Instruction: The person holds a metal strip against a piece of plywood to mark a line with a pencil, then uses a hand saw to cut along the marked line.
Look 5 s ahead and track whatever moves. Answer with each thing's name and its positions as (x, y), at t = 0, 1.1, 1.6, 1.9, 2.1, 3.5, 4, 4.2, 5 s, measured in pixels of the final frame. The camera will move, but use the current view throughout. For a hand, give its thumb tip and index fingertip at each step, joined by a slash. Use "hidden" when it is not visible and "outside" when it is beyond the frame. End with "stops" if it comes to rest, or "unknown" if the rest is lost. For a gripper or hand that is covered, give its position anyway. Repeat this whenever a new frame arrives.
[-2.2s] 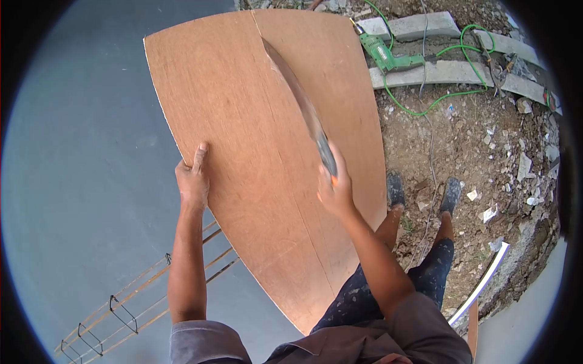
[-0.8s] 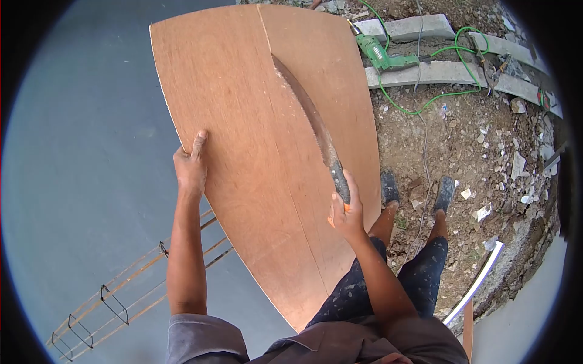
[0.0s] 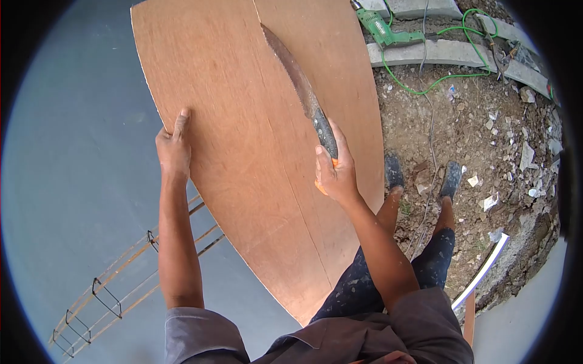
large plywood sheet: (269, 136) (269, 140) (269, 138) (272, 139) (270, 136) (275, 150) (275, 154) (276, 154) (280, 156)
curved hand saw with orange handle: (311, 106) (329, 138) (317, 115) (337, 150) (303, 95) (298, 105) (289, 89) (340, 184) (313, 145)
right hand: (323, 151)/(333, 125) (331, 170)/(340, 144) (326, 151)/(334, 126) (336, 180)/(344, 157) (317, 137)/(323, 114) (311, 147)/(319, 123) (304, 139)/(311, 120) (336, 213)/(344, 196) (321, 181)/(326, 167)

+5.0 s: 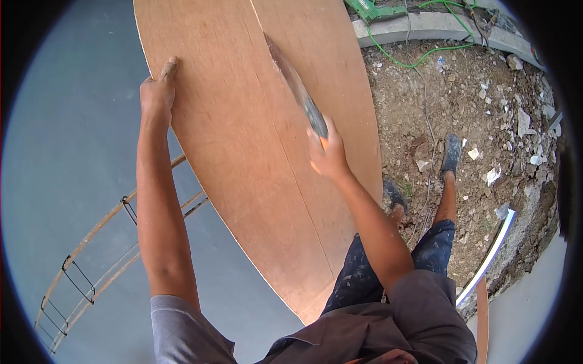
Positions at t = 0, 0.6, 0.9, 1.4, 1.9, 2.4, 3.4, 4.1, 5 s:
large plywood sheet: (269, 109) (269, 113) (269, 116) (273, 121) (275, 130) (277, 138) (273, 175) (305, 197) (336, 261)
curved hand saw with orange handle: (303, 98) (342, 161) (322, 130) (346, 171) (339, 166) (329, 152) (367, 154) (380, 169) (430, 237)
right hand: (314, 136)/(318, 122) (342, 191)/(344, 179) (324, 157)/(327, 150) (340, 193)/(342, 187) (340, 200)/(340, 196) (328, 185)/(330, 184) (378, 182)/(383, 185) (409, 218)/(415, 205) (455, 279)/(461, 273)

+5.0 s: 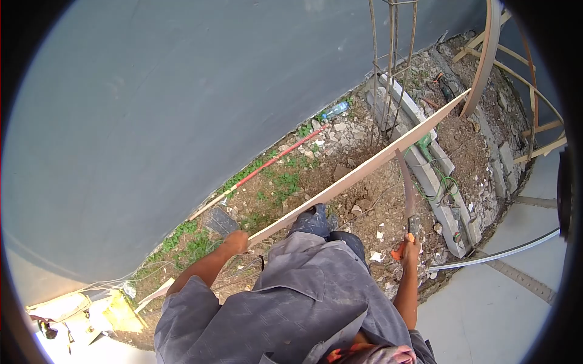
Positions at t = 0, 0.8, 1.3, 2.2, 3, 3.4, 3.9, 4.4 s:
large plywood sheet: (339, 187) (306, 190) (306, 187) (306, 185) (333, 176) (336, 172) (326, 177) (322, 179)
curved hand saw with orange handle: (410, 206) (368, 207) (369, 209) (367, 210) (367, 207) (353, 177) stops
left hand: (249, 245)/(243, 243) (226, 231)/(220, 226) (224, 230)/(218, 225) (220, 225)/(212, 221) (321, 156)/(308, 147) stops
right hand: (406, 234)/(407, 236) (360, 229)/(362, 229) (358, 229)/(361, 229) (354, 228)/(358, 226) (359, 227)/(366, 222) (340, 190)/(347, 187) stops

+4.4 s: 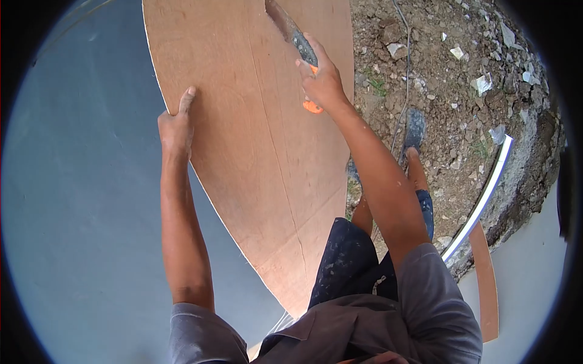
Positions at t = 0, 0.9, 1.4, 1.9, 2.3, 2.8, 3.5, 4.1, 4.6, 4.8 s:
large plywood sheet: (262, 96) (264, 103) (266, 104) (264, 103) (262, 103) (263, 108) (262, 112) (264, 142) (268, 140) (266, 137)
curved hand saw with orange handle: (291, 33) (291, 42) (304, 69) (328, 113) (322, 114) (336, 134) (284, 58) (332, 140) (325, 140) (288, 85)
left hand: (194, 89)/(190, 102) (196, 87)/(189, 102) (199, 88)/(194, 102) (197, 88)/(192, 102) (197, 88)/(191, 104) (196, 88)/(192, 102) (198, 87)/(191, 102) (216, 160)/(213, 161) (217, 154)/(212, 161) (218, 151)/(213, 160)
right hand: (309, 76)/(315, 49) (303, 89)/(310, 67) (312, 110)/(322, 84) (326, 142)/(338, 117) (319, 137)/(330, 111) (336, 162)/(347, 138) (299, 111)/(305, 89) (341, 171)/(347, 147) (326, 158)/(333, 136) (301, 122)/(305, 100)

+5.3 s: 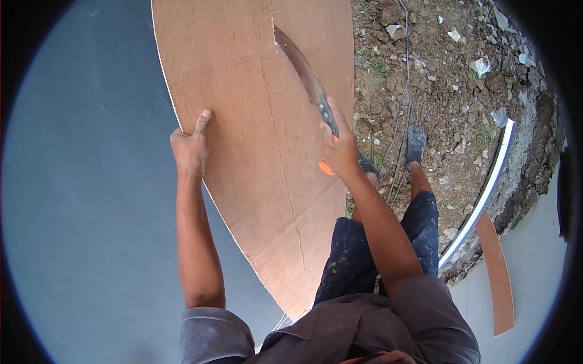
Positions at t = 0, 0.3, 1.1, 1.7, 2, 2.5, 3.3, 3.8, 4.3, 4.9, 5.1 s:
large plywood sheet: (265, 93) (264, 92) (267, 100) (267, 111) (263, 112) (276, 166) (280, 137) (278, 133) (278, 127) stops
curved hand saw with orange handle: (316, 93) (293, 58) (293, 62) (318, 110) (333, 132) (339, 125) (347, 128) (329, 130) (328, 140) (301, 83) (323, 143)
left hand: (209, 109)/(203, 123) (210, 108)/(203, 123) (211, 106)/(203, 120) (212, 108)/(205, 121) (207, 114)/(204, 122) (245, 210)/(243, 217) (248, 212)/(243, 215) (244, 210)/(238, 213) (246, 210)/(239, 211) (249, 210)/(242, 212) (248, 211)/(244, 214)
right hand: (319, 115)/(327, 90) (307, 99)/(313, 76) (307, 101)/(311, 78) (321, 130)/(328, 107) (345, 160)/(351, 138) (352, 158)/(358, 132) (359, 171)/(365, 143) (332, 159)/(342, 140) (330, 165)/(341, 148) (310, 120)/(319, 98) (322, 168)/(333, 148)

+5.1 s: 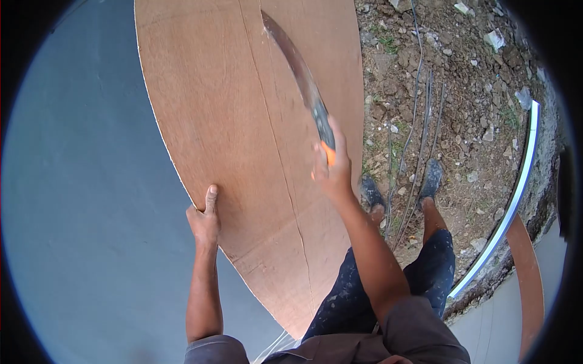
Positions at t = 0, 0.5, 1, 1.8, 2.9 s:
large plywood sheet: (257, 82) (258, 82) (244, 89) (256, 86) (264, 107)
curved hand saw with orange handle: (312, 97) (303, 73) (272, 35) (296, 50) (294, 72)
left hand: (212, 185)/(215, 194) (214, 187)/(215, 195) (217, 203)/(204, 196) (214, 187)/(221, 194) (213, 185)/(218, 189)
right hand: (313, 132)/(326, 105) (306, 118)/(320, 88) (287, 72)/(294, 44) (310, 96)/(321, 67) (306, 133)/(320, 108)

